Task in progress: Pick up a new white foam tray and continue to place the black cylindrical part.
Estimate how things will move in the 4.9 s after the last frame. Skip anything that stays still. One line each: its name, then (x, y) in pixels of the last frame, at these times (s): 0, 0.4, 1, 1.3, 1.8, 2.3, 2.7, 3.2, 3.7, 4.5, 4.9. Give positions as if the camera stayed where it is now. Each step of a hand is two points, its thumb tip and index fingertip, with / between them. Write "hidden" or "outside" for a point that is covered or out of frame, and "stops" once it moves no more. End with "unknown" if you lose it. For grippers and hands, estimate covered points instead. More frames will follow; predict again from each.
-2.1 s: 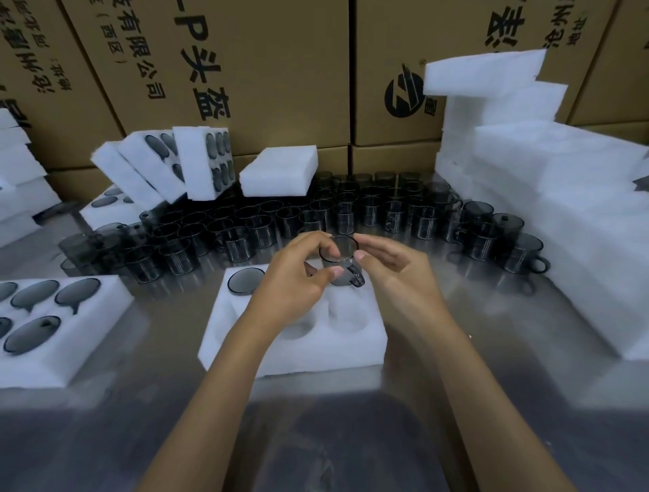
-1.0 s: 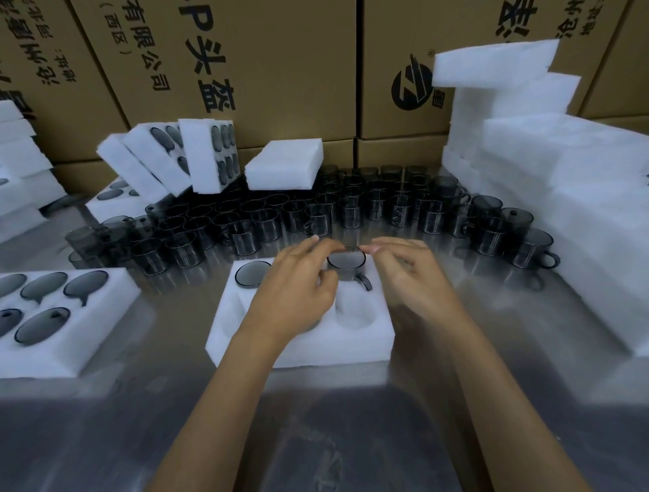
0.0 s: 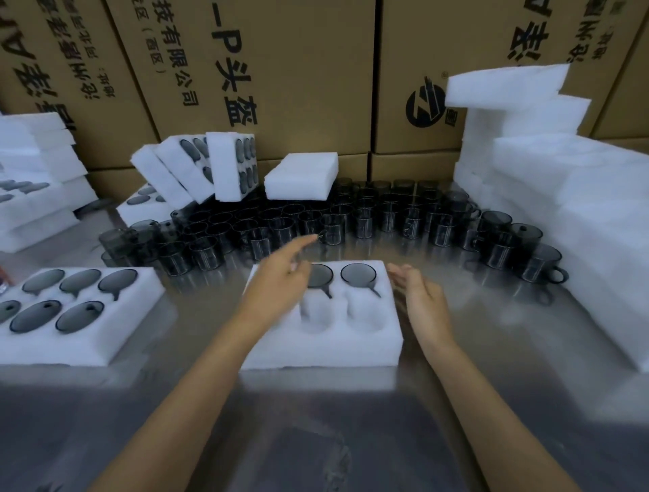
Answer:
dark translucent cup: (261, 243) (263, 244) (253, 254) (249, 308) (236, 320) (239, 325) (240, 329) (247, 334) stops
dark translucent cup: (207, 253) (207, 253) (207, 253) (207, 253) (207, 253) (207, 253) (207, 253) (209, 254) (222, 238) (308, 309) (311, 318)
left hand: (303, 261)/(321, 233) (264, 253)/(262, 247) (245, 262)/(243, 254) (243, 311)/(243, 301) (252, 329)/(250, 266) (260, 336)/(259, 284) (246, 311)/(261, 290) (206, 270)/(205, 257) (220, 254)/(212, 251) (302, 323)/(299, 318) (320, 332)/(301, 284)
right hand: (404, 269)/(382, 268) (406, 261)/(385, 270) (412, 262)/(393, 253) (317, 285)/(299, 265) (270, 335)/(274, 282) (263, 340)/(279, 288) (257, 336)/(275, 299) (278, 299)/(280, 275) (293, 280)/(288, 248) (313, 305)/(320, 296) (324, 317)/(320, 289)

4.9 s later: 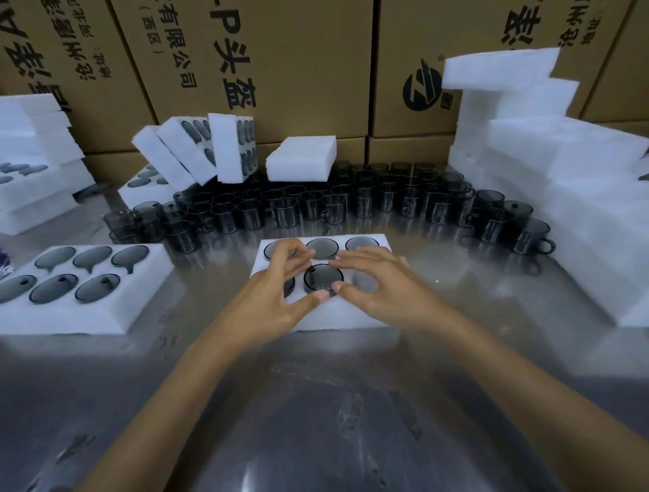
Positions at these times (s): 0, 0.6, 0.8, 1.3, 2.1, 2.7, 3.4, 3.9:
dark translucent cup: (182, 236) (182, 236) (182, 236) (200, 237) (373, 245) (371, 273) (366, 279) (58, 251)
left hand: (332, 293)/(313, 251) (318, 265)/(316, 234) (229, 229)/(218, 204) (207, 240)/(197, 240) (406, 242)/(375, 233) (328, 238)/(346, 234) (340, 259)/(355, 253) (282, 264)/(270, 238)
right hand: (333, 282)/(328, 258) (327, 272)/(327, 267) (304, 257)/(306, 250) (313, 252)/(312, 252) (368, 270)/(361, 246) (375, 291)/(355, 246) (350, 326)/(345, 258) (379, 276)/(375, 284)

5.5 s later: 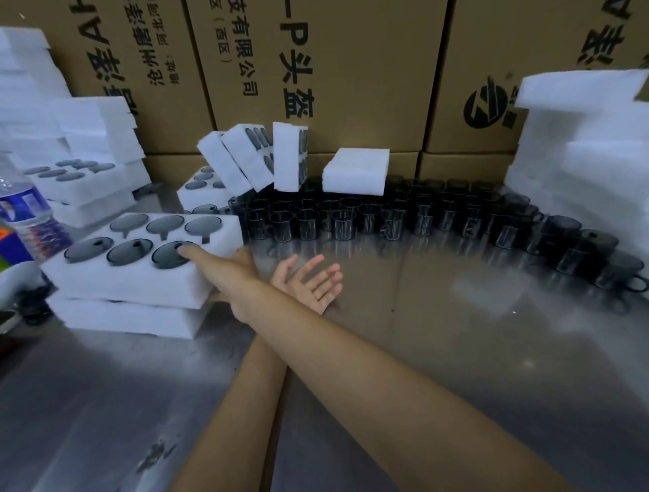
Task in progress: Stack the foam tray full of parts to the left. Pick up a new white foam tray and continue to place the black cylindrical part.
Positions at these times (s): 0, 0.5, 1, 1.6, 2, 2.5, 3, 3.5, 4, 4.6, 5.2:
white foam tray: (144, 259) (129, 259) (149, 258) stops
white foam tray: (580, 90) (580, 90) (580, 90) (591, 85) (578, 86) (470, 145) (443, 285) (445, 311) (450, 314) stops
dark translucent cup: (392, 224) (392, 224) (392, 224) (392, 224) (392, 224) (392, 224) (392, 224) (392, 224) (393, 225) (393, 221) (401, 254)
right hand: (178, 247)/(218, 247) (174, 246)/(215, 255) (350, 214)/(346, 224) (549, 125)/(552, 95) (577, 113)/(589, 88) (541, 165)/(524, 156) (565, 302)/(531, 303) (468, 256)/(470, 265) (410, 224)/(403, 212) (407, 219)/(408, 220) (426, 256)/(413, 238)

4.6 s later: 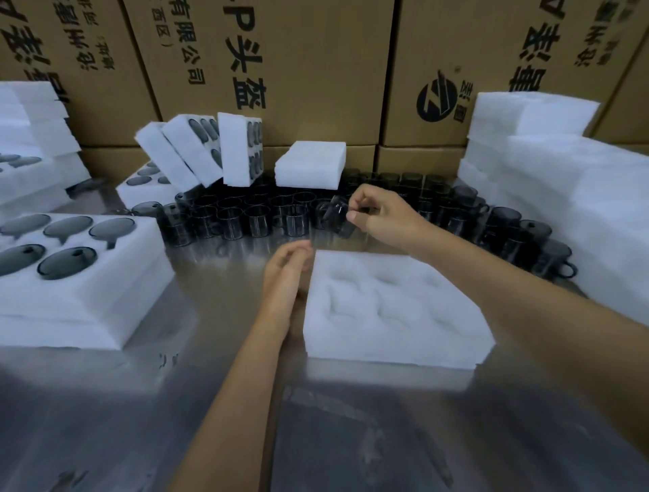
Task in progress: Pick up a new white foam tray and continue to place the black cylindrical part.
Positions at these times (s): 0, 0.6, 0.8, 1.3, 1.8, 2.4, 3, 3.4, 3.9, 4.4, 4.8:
dark translucent cup: (338, 216) (344, 250) (346, 252) (347, 256) (349, 260) (352, 269) stops
dark translucent cup: (260, 220) (260, 220) (260, 220) (260, 220) (260, 220) (260, 220) (260, 220) (299, 228) (401, 261) (398, 260) (397, 268)
left hand: (311, 250)/(315, 245) (361, 260)/(332, 225) (366, 260)/(340, 231) (340, 245)/(336, 231) (342, 249)/(340, 234) (334, 282)/(344, 256) (292, 234)/(293, 211) (305, 230)/(297, 226) (426, 250)/(405, 256) (424, 260)/(401, 253) (382, 281)/(397, 245)
right hand: (350, 214)/(352, 215) (367, 252)/(355, 233) (364, 247)/(356, 233) (362, 248)/(358, 232) (363, 253)/(360, 238) (378, 275)/(355, 258) (389, 258)/(374, 233) (406, 241)/(388, 227) (441, 232)/(429, 221) (425, 254)/(401, 237) (427, 264)/(401, 246)

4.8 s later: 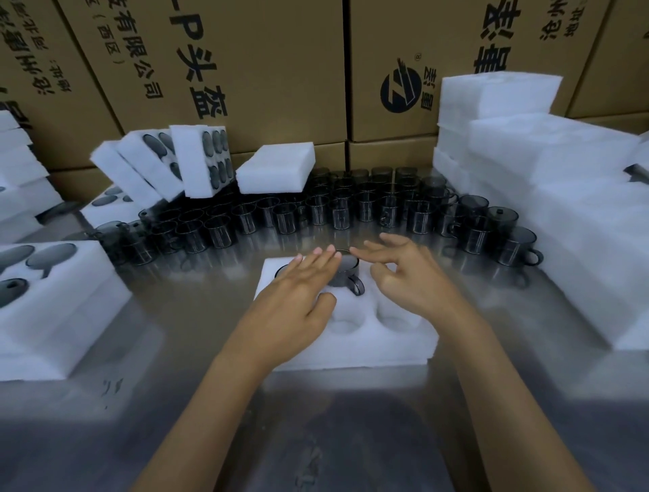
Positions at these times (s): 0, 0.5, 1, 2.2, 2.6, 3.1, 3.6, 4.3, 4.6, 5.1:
dark translucent cup: (287, 217) (287, 217) (288, 218) (379, 257) (390, 260) (387, 271) stops
dark translucent cup: (342, 212) (342, 212) (342, 212) (342, 212) (342, 212) (342, 212) (342, 212) (344, 217) (336, 219) (396, 282)
left hand: (324, 287)/(340, 248) (327, 294)/(341, 267) (281, 222)/(280, 209) (367, 265)/(379, 227) (365, 257)/(387, 250) (362, 274)/(384, 259) (362, 277)/(386, 275) (342, 226)/(334, 220) (343, 225)/(325, 219) (421, 305)/(386, 237)
right hand: (375, 265)/(349, 248) (367, 269)/(342, 266) (405, 249)/(394, 252) (409, 241)/(402, 256) (414, 259)/(410, 271) (425, 235)/(407, 241) (420, 252)/(401, 261) (428, 238)/(408, 239) (437, 239)/(414, 239) (450, 241)/(425, 236)

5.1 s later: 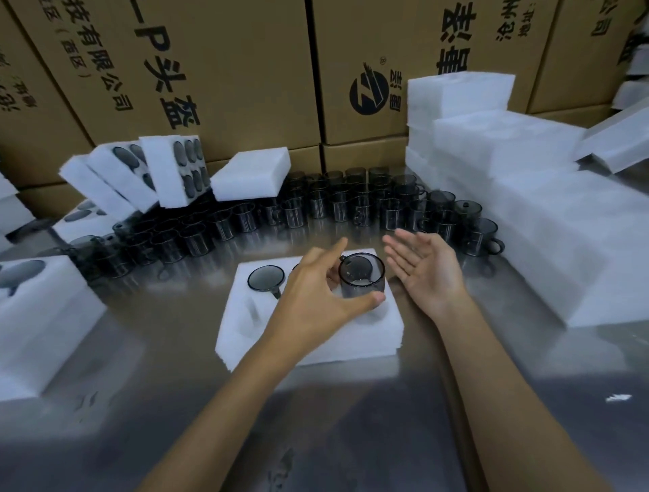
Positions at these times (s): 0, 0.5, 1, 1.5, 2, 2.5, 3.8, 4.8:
dark translucent cup: (362, 277) (367, 297) (358, 299) (361, 307) stops
dark translucent cup: (480, 236) (480, 236) (480, 236) (480, 236) (479, 237) (445, 252) (307, 303) (301, 315)
left hand: (385, 297)/(351, 235) (394, 320)/(366, 272) (384, 318)/(357, 273) (348, 330)/(355, 309) (276, 275)/(289, 269) (271, 275)/(284, 268) (297, 318)/(307, 273) (300, 311)/(310, 287)
right hand: (415, 235)/(393, 233) (389, 236)/(369, 234) (382, 292)/(368, 274) (383, 321)/(368, 297) (440, 251)/(465, 223) (424, 251)/(440, 252) (318, 330)/(310, 302) (315, 346)/(302, 305)

